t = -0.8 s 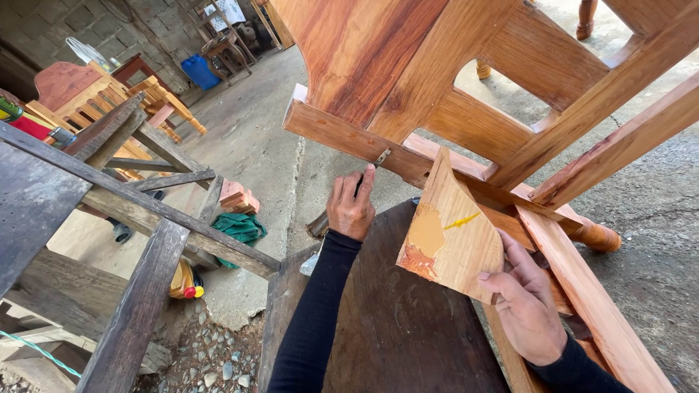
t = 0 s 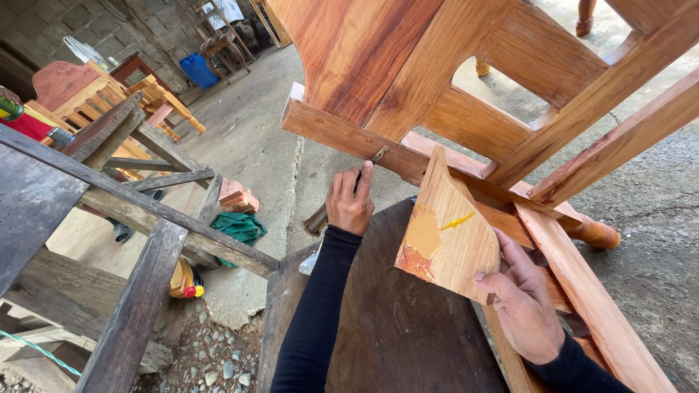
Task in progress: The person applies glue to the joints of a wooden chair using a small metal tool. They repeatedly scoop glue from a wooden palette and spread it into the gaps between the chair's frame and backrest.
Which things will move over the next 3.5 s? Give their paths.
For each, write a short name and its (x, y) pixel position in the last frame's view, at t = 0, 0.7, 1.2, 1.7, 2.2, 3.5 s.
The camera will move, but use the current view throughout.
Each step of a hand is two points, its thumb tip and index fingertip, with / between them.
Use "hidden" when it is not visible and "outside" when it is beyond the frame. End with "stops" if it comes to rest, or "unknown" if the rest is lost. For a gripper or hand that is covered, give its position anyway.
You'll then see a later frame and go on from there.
metal chisel with wooden handle: (340, 196) (325, 198) (320, 193) (321, 193) (322, 188) (350, 213)
left hand: (355, 187)/(368, 160) (366, 185)/(368, 162) (364, 180)/(365, 163) (365, 183)/(364, 169) (367, 180)/(366, 171) (367, 195)/(374, 169)

